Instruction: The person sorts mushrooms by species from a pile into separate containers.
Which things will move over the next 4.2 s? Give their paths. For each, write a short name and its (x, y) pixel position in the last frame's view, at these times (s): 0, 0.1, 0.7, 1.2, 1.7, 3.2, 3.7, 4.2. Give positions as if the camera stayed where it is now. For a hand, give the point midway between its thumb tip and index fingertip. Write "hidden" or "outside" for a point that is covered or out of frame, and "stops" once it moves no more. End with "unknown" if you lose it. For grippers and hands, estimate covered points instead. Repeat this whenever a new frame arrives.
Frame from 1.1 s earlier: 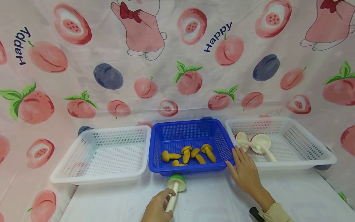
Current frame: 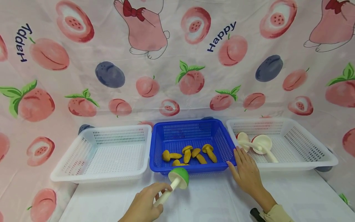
green-capped mushroom with white stem: (175, 184) (174, 181) (165, 169) (154, 158) (146, 149) (133, 148) (132, 150) (132, 152)
left hand: (168, 198) (167, 195) (157, 183) (149, 172) (142, 161) (134, 155) (132, 157) unknown

